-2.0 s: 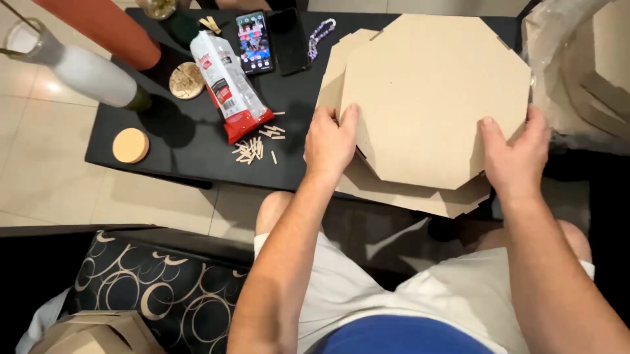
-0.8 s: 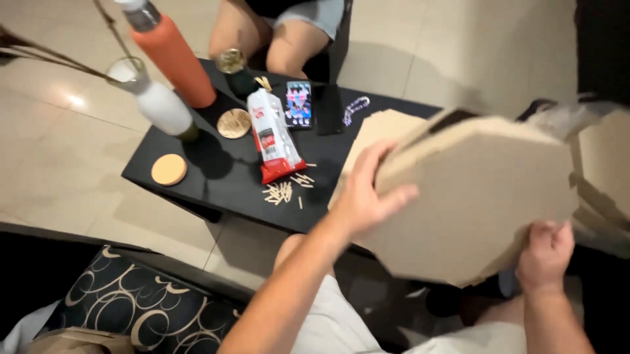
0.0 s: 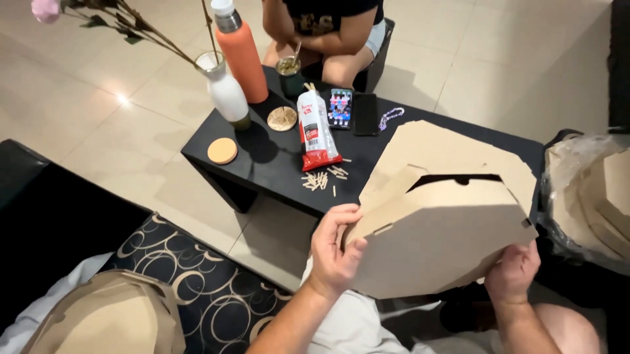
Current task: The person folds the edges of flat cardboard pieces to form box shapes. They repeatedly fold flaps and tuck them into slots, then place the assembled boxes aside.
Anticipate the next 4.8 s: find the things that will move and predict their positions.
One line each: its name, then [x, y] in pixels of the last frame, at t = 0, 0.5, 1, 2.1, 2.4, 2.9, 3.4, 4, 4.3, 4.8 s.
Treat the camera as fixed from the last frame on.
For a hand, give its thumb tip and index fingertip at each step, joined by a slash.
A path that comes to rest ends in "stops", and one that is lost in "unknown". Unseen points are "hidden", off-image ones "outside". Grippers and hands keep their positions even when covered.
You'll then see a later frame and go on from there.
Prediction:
assembled octagonal cardboard box: [440, 234] [450, 237] [462, 239] [486, 257] [474, 257] [487, 262] [429, 215] outside outside [610, 192]
flat die-cut cardboard sheet: [443, 152] [443, 152] [443, 152] [443, 152] [443, 152] [443, 152] [443, 152] [443, 152] [443, 152] [456, 191]
left hand: [361, 243]/[358, 217] [417, 254]/[425, 186] [445, 253]/[466, 172] [461, 259]/[496, 193] [473, 270]/[496, 202] [463, 288]/[435, 226] [331, 193]/[326, 198] [432, 249]/[428, 229] [456, 290]/[453, 284] [458, 281]/[447, 225]
right hand: [520, 242]/[514, 221] [513, 242]/[508, 225] [497, 251]/[501, 225] [493, 270]/[506, 231] [493, 270]/[506, 232] [508, 271]/[507, 241] [474, 250]/[484, 219] outside outside [461, 250]/[468, 228]

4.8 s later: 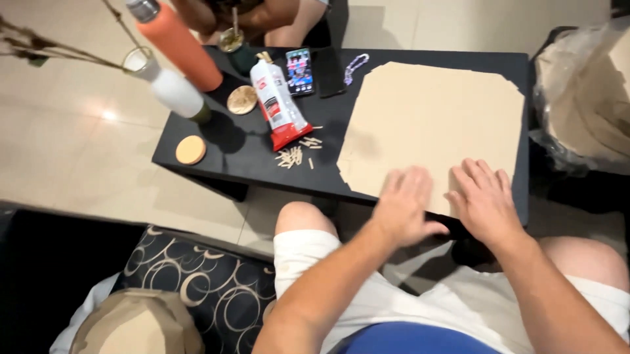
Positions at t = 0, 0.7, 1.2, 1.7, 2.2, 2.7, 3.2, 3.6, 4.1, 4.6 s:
left hand: [449, 230]/[429, 175] [378, 206]/[356, 149] [373, 209]/[370, 168] [376, 211]/[369, 157] [369, 199]/[367, 152] [372, 205]/[369, 151] [373, 203]/[370, 153] [371, 203]/[370, 153] [381, 185]/[380, 183] [385, 205]/[389, 179]
right hand: [451, 196]/[454, 171] [442, 221]/[455, 172] [456, 225]/[463, 181] [455, 222]/[463, 180] [453, 224]/[463, 180] [453, 224]/[462, 179] [453, 224]/[462, 180] [453, 224]/[462, 180] [444, 220]/[454, 183] [429, 206]/[434, 185]

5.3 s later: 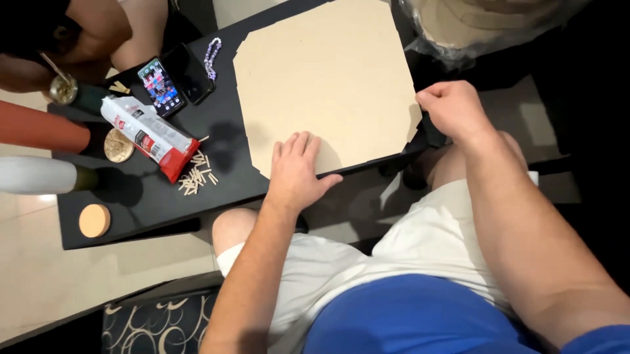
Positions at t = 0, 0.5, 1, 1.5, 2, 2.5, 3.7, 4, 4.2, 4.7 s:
flat die-cut cardboard sheet: [325, 88] [333, 86] [337, 87] [335, 86] [337, 87] [339, 86] [334, 74] [325, 71] [317, 67] [310, 68]
left hand: [340, 179]/[318, 139] [404, 156]/[373, 115] [396, 155]/[369, 122] [380, 157]/[370, 136] [386, 159]/[373, 119] [387, 157]/[395, 128] [374, 111]/[378, 104] [386, 119]/[380, 100] [389, 119]/[363, 76] [377, 106]/[348, 83]
right hand: [420, 95]/[418, 97] [415, 94]/[415, 98] [412, 87]/[414, 96] [408, 96]/[411, 97] [412, 98]/[410, 96] [408, 97]/[409, 96] [408, 71]/[399, 75] [382, 104]/[386, 67] [374, 105]/[379, 70] [363, 124]/[372, 81]

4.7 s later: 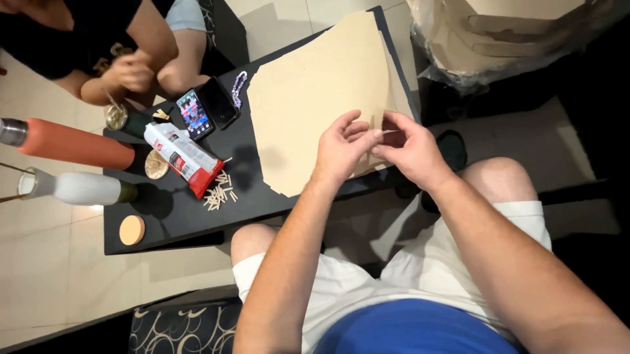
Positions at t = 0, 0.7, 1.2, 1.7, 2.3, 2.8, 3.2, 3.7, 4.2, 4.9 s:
flat die-cut cardboard sheet: [320, 100] [316, 111] [316, 111] [318, 110] [311, 112] [316, 114] [322, 112] [299, 115] [317, 117] [315, 113]
left hand: [381, 134]/[356, 113] [384, 136]/[361, 112] [371, 122]/[374, 124] [351, 192]/[337, 155] [322, 165]/[320, 170] [303, 177]/[279, 155] [381, 156]/[354, 130] [316, 159]/[314, 163] [334, 170]/[310, 163] [321, 184]/[308, 153]
right hand: [368, 151]/[377, 112] [366, 155]/[371, 113] [391, 134]/[418, 118] [396, 134]/[389, 130] [348, 159]/[354, 160] [357, 161]/[376, 139] [402, 127]/[404, 107] [387, 152]/[364, 140] [348, 160]/[360, 137] [361, 167]/[361, 133]

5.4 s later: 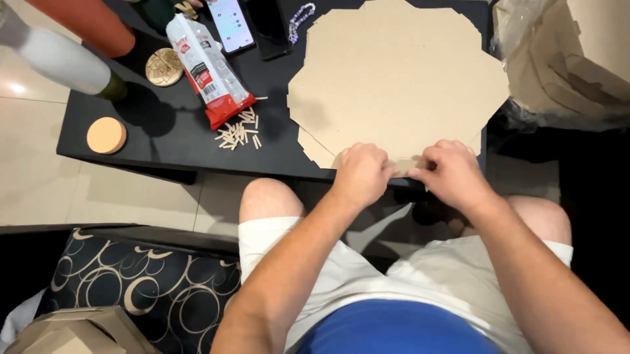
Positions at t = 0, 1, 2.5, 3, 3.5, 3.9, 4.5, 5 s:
flat die-cut cardboard sheet: [397, 87] [458, 96] [412, 85] [406, 104] [405, 94] [407, 93] [408, 94] [412, 102]
left hand: [394, 171]/[382, 169] [439, 172]/[434, 172] [420, 174]/[415, 164] [340, 180]/[356, 164] [384, 167]/[359, 138] [389, 179]/[378, 174] [390, 187]/[395, 169] [341, 185]/[358, 164]
right hand: [410, 174]/[424, 168] [491, 139]/[490, 120] [467, 184]/[486, 125] [411, 198]/[402, 178] [417, 171]/[444, 143] [404, 186]/[419, 181] [457, 182]/[448, 144] [410, 179]/[398, 167]

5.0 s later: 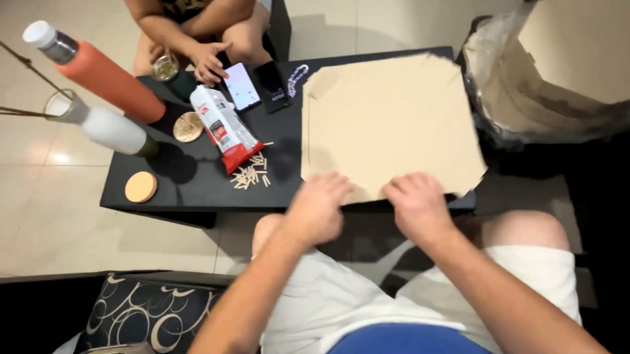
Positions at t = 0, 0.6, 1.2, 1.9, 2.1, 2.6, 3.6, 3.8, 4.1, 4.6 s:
flat die-cut cardboard sheet: [390, 130] [384, 121] [388, 124] [389, 129] [389, 126] [390, 123] [393, 129] [404, 142] [386, 128] [390, 123]
left hand: [338, 207]/[351, 187] [358, 189]/[332, 171] [412, 185]/[408, 183] [379, 190]/[355, 177] [380, 192]/[355, 170] [390, 176]/[389, 176] [411, 191]/[407, 190] [378, 221]/[378, 211] [355, 212]/[360, 190] [358, 182]/[336, 168]
right hand: [400, 196]/[387, 187] [413, 184]/[431, 167] [461, 206]/[456, 153] [395, 185]/[410, 168] [400, 191]/[421, 167] [405, 172]/[408, 172] [433, 212]/[436, 161] [458, 188]/[436, 180] [381, 194]/[377, 193] [409, 186]/[429, 171]

